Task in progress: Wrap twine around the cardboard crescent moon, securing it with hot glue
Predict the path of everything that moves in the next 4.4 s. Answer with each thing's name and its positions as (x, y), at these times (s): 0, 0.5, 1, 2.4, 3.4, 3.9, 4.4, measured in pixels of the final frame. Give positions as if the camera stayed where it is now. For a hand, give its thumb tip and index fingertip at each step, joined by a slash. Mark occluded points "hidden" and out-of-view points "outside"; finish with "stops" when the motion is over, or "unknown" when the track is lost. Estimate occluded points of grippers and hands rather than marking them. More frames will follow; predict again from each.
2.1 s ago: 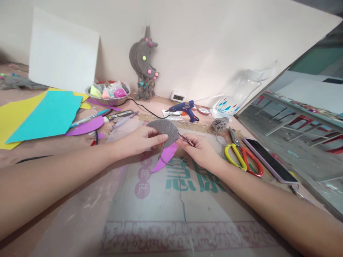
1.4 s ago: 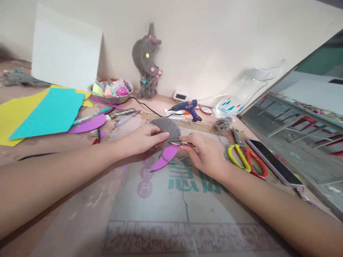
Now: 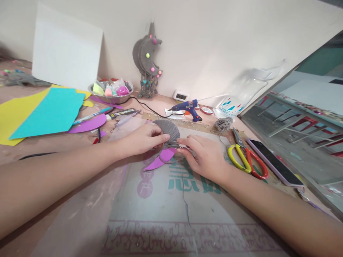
purple crescent moon partly wrapped in twine: (171, 140) (171, 141) (172, 139) (175, 136) (177, 133) (173, 138) (176, 146)
small metal thread snips: (180, 146) (180, 147) (188, 142) (191, 139) (192, 137) (187, 140) (185, 144)
left hand: (172, 136)/(161, 147) (172, 137)/(161, 148) (171, 135)/(161, 145) (171, 132)/(164, 144) (173, 140)/(166, 146) (172, 137)/(163, 147) (175, 144)/(174, 135)
right hand: (180, 150)/(179, 143) (178, 151)/(177, 145) (181, 147)/(183, 135) (183, 140)/(182, 145) (184, 137)/(182, 142) (180, 142)/(180, 147) (179, 146)/(176, 148)

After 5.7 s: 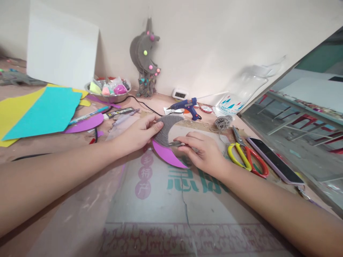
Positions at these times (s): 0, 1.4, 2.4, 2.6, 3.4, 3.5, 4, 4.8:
small metal thread snips: (180, 144) (186, 140) (178, 143) (176, 144) (181, 142) (180, 143) stops
left hand: (165, 124)/(162, 130) (168, 145)/(172, 128) (165, 140)/(168, 125) stops
right hand: (181, 148)/(175, 142) (183, 143)/(179, 135) (181, 146)/(176, 142) stops

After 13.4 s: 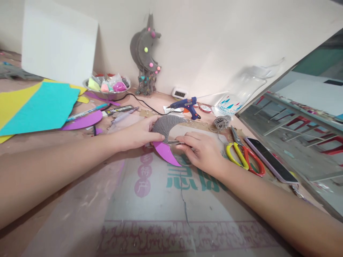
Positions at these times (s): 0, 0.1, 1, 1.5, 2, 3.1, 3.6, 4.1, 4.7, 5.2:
purple crescent moon partly wrapped in twine: (160, 136) (160, 136) (161, 137) (160, 137) (161, 136) (167, 141) (166, 139) (165, 137) (163, 135) (162, 134)
small metal thread snips: (177, 143) (177, 144) (176, 142) (177, 143) (183, 137) (185, 146) (186, 147) (188, 146) (181, 140) (180, 141)
left hand: (165, 138)/(171, 125) (166, 139)/(171, 126) (167, 138)/(170, 127) (167, 138)/(171, 127) (166, 138)/(171, 127) (172, 144)/(176, 130) (171, 141)/(175, 130) (173, 140)/(174, 136) (172, 133)/(169, 133) (170, 132)/(168, 132)
right hand: (179, 146)/(176, 142) (179, 146)/(176, 142) (179, 146)/(175, 141) (179, 145)/(175, 142) (182, 140)/(179, 134) (172, 146)/(174, 150) (173, 148)/(174, 150) (175, 146)/(173, 147) (184, 143)/(177, 137) (183, 145)/(177, 138)

